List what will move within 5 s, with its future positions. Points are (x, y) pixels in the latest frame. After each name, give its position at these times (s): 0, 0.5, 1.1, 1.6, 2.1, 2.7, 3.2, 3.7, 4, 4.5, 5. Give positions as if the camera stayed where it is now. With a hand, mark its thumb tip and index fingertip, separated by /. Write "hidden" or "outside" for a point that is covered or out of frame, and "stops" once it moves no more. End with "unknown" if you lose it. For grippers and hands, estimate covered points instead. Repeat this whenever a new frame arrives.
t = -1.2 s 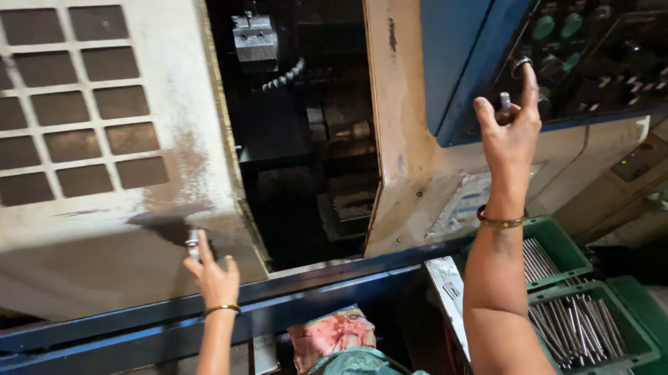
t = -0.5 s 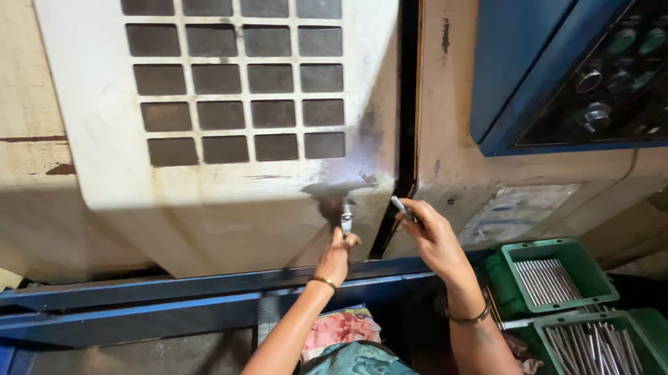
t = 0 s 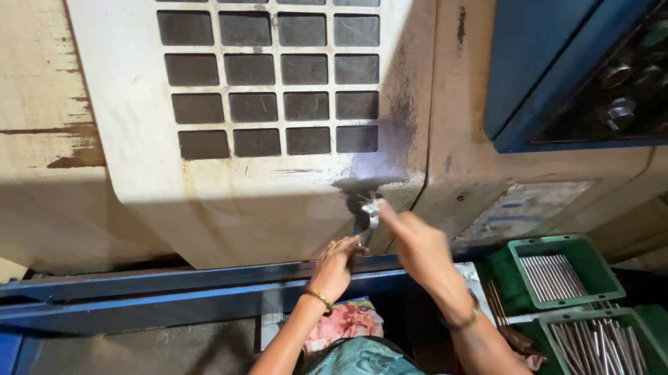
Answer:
shiny steel rod: (380, 211) (358, 267) (384, 278) (415, 291) (338, 260) (366, 282) (404, 281) (435, 280) (451, 280) (467, 302) (452, 284)
left hand: (355, 256)/(366, 247) (370, 272)/(362, 255) (354, 284)/(352, 276) (314, 276)/(318, 255) (328, 269)/(313, 242) (375, 289)/(367, 270) (378, 278)/(375, 275) (404, 281)/(403, 272) (440, 305)/(448, 269) (446, 301)/(455, 280) (433, 282)/(432, 269)
right hand: (404, 234)/(384, 208) (350, 269)/(342, 260) (338, 289)/(331, 282) (390, 278)/(385, 266) (347, 268)/(339, 254) (352, 287)/(346, 276) (366, 284)/(357, 272) (392, 287)/(383, 274) (441, 283)/(440, 277) (459, 297)/(476, 295) (438, 285)/(443, 288)

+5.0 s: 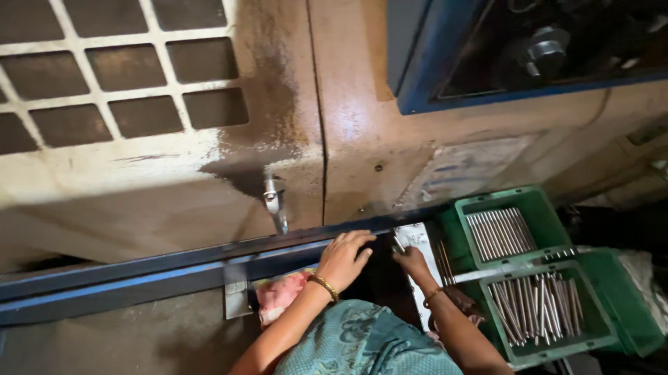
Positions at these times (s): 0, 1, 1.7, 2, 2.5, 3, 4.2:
shiny steel rod: (400, 246) (268, 251) (250, 258) (242, 258) (239, 257) (242, 256) (283, 253)
small flat metal gauge: hidden (249, 248) (238, 250) (234, 252) (232, 246) (236, 249) (251, 233)
left hand: (368, 251)/(370, 237) (236, 219)/(254, 228) (224, 222)/(245, 235) (222, 223)/(242, 239) (218, 221)/(232, 232) (225, 224)/(241, 237) (246, 206)/(257, 215)
right hand: (385, 248)/(392, 250) (276, 254)/(272, 247) (253, 260)/(259, 258) (246, 261)/(253, 257) (247, 273)/(247, 260) (246, 265)/(251, 253) (291, 251)/(291, 258)

